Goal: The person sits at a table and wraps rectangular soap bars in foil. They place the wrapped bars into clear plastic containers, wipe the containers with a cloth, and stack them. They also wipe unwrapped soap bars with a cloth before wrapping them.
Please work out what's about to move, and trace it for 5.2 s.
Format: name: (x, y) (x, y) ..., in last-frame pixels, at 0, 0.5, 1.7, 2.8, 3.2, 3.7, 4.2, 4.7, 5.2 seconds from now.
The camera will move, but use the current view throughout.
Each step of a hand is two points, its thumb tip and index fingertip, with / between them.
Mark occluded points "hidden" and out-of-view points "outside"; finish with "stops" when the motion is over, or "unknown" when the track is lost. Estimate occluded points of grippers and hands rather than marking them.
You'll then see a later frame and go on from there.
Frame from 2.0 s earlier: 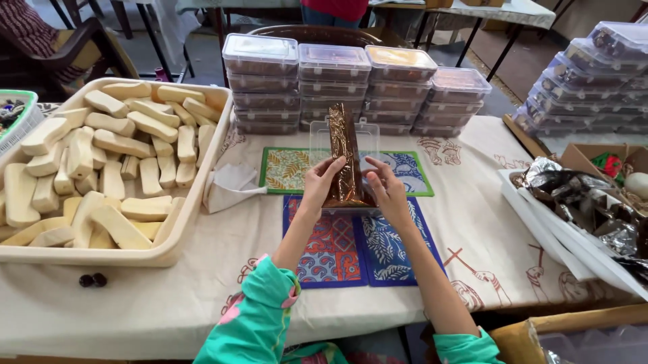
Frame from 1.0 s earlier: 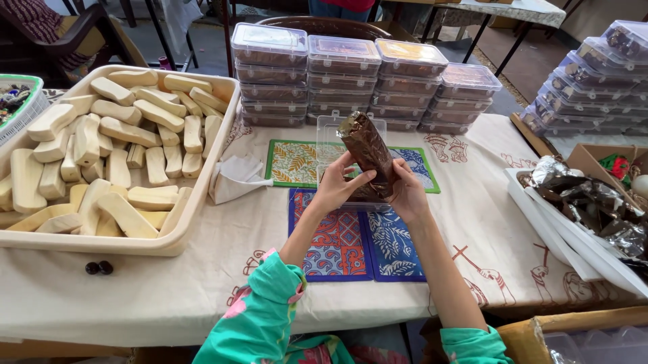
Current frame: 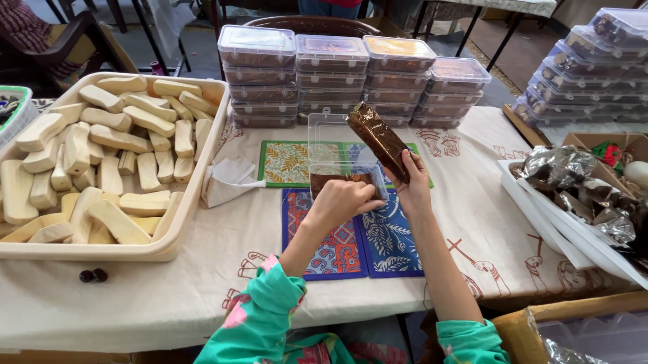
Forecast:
foil-wrapped soap bar: (381, 143) (369, 152) (362, 173) (356, 180) (356, 179) (351, 180) (341, 179) stops
left hand: (380, 202)/(361, 196) (357, 195)/(350, 180) (351, 186)/(350, 173) (347, 182)/(341, 170) (346, 181)/(340, 169) (345, 180)/(339, 169) (321, 174)/(324, 156) (321, 173)/(319, 173) (316, 192)/(316, 159)
right hand: (408, 152)/(403, 153) (396, 155)/(394, 154) (372, 169)/(372, 164) (378, 178)/(366, 167) (382, 178)/(369, 163) (353, 182)/(355, 173) stops

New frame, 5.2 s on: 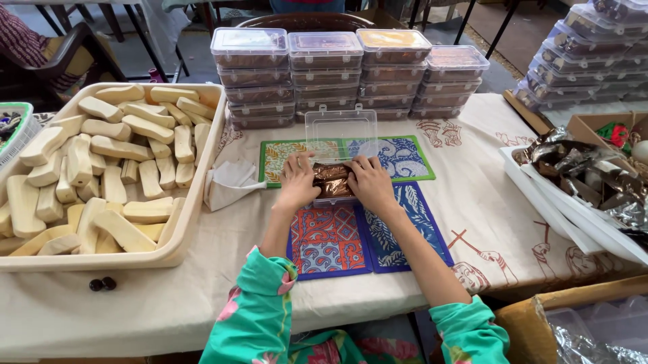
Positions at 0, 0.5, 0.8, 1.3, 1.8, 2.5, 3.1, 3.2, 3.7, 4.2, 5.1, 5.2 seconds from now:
clear plastic container: (339, 182) (344, 182) (346, 182) (350, 184) (354, 182) (348, 183) (348, 183) (348, 180) (343, 178) (349, 175) stops
white cloth: (232, 184) (232, 184) (232, 184) (232, 184) (232, 184) (232, 184) (232, 184) (232, 184) (232, 174) (309, 163) (330, 183) (335, 177)
left hand: (312, 187)/(310, 154) (305, 151)/(299, 145) (303, 145)/(315, 160) (331, 185)/(335, 167) (345, 215)/(337, 169) (343, 211)/(337, 168) (340, 212)/(337, 169) (340, 213)/(337, 170) (257, 195)/(246, 178) (318, 133)/(305, 128) (329, 154)/(325, 150) (336, 147)/(330, 143)
right hand: (350, 175)/(348, 162) (347, 172)/(347, 165) (406, 142)/(399, 144) (370, 178)/(362, 164) (370, 205)/(362, 167) (370, 210)/(358, 167) (367, 208)/(360, 170) (367, 209)/(359, 170) (369, 180)/(369, 158) (360, 172)/(369, 139) (342, 145)/(353, 126) (333, 162)/(349, 126)

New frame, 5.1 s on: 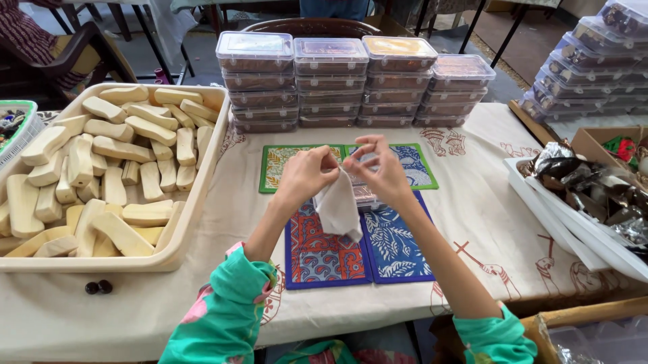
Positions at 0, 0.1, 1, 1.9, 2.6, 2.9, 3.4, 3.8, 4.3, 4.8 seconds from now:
clear plastic container: (362, 194) (362, 194) (338, 199) (357, 194) (351, 190) (345, 166) (362, 207) (372, 207) (364, 213) (369, 208)
white cloth: (338, 204) (343, 199) (355, 193) (377, 180) (381, 181) (368, 184) (399, 175) (347, 206) (376, 193) (342, 187)
left hand: (336, 172)/(333, 168) (343, 166)/(338, 161) (335, 198)/(328, 176) (344, 226)/(330, 169) (340, 198)/(317, 162) (328, 181)/(307, 171) (340, 198)/(317, 187) (331, 202)/(323, 183) (335, 200)/(323, 188) (345, 188)/(341, 169)
right hand: (350, 164)/(362, 145) (341, 181)/(357, 145) (350, 194)/(348, 171) (380, 178)/(388, 167) (388, 171)/(389, 161) (379, 175)/(374, 166) (414, 162)/(414, 153) (337, 200)/(342, 179) (378, 185)/(388, 172) (350, 177)/(343, 166)

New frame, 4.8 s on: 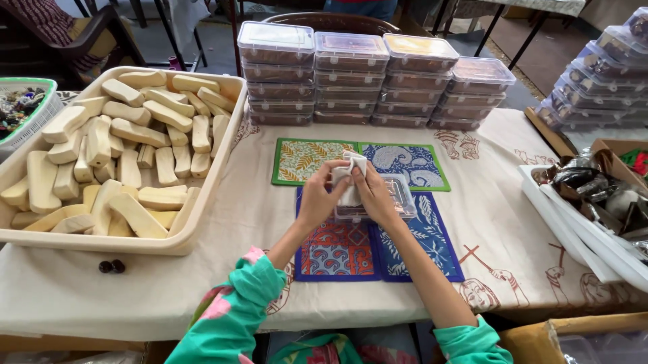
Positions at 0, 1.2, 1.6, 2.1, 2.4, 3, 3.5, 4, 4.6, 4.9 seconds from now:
clear plastic container: (375, 198) (367, 198) (367, 194) (363, 170) (360, 170) (353, 152) (371, 139) (469, 44) (475, 56) (475, 55)
white cloth: (348, 177) (238, 159) stops
left hand: (352, 177)/(349, 158) (313, 171)/(297, 171) (343, 197)/(327, 185) (333, 180)/(322, 153) (334, 179)/(315, 145) (321, 163)/(307, 147) (336, 162)/(317, 143) (346, 190)/(342, 166) (344, 188)/(341, 173) (344, 186)/(342, 172)
right hand: (358, 167)/(351, 156) (392, 175)/(405, 178) (393, 171)/(400, 178) (392, 164)/(397, 147) (383, 175)/(397, 149) (395, 159)/(383, 163) (393, 154)/(389, 155) (491, 60)/(484, 69) (490, 60)/(487, 72) (488, 62)/(511, 70)

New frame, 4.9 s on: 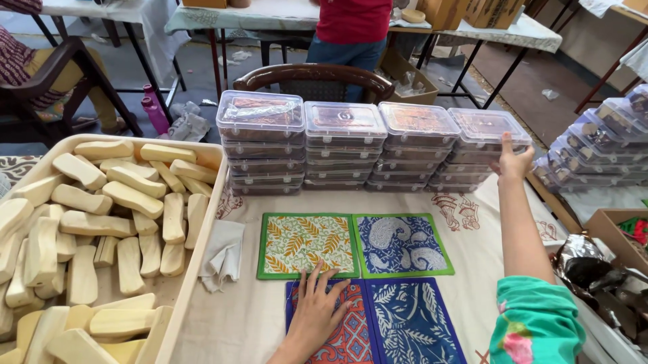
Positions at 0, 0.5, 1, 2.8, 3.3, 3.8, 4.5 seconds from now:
cream soap bar: (130, 266) (130, 266) (130, 266) (130, 266) (130, 266) (130, 266) (123, 248)
left hand: (350, 304)/(346, 282) (351, 306)/(346, 284) (346, 311)/(331, 278) (356, 318)/(341, 283) (357, 317)/(341, 282) (247, 229)/(231, 211) (146, 278)/(122, 251)
right hand: (502, 133)/(527, 140) (509, 137)/(529, 156) (346, 247)/(354, 222) unknown

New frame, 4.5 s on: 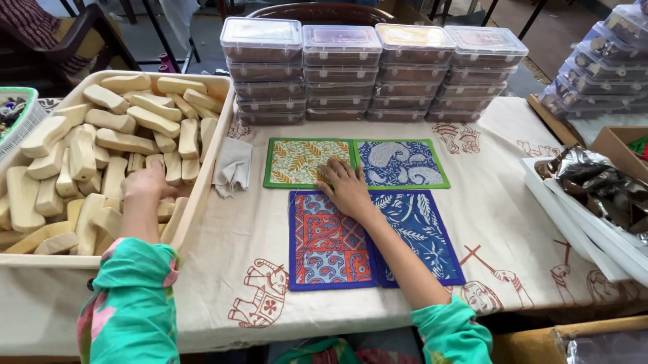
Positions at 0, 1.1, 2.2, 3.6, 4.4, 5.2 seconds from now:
white cloth: (232, 166) (232, 166) (232, 166) (232, 166) (235, 159) (368, 166)
cream soap bar: (156, 167) (340, 181) (346, 186) stops
cream soap bar: (81, 154) (81, 154) (81, 154) hidden (321, 171) (330, 171)
left hand: (177, 193)/(155, 171) (334, 182)/(335, 163) (121, 186)/(92, 162) (220, 132)/(199, 103) (235, 172)/(234, 167) (348, 188)/(346, 176)
right hand: (318, 185)/(321, 165) (350, 168)/(348, 166) (348, 177)/(349, 174) (349, 177)/(350, 174) (350, 176)/(350, 171) (388, 150)/(375, 151)

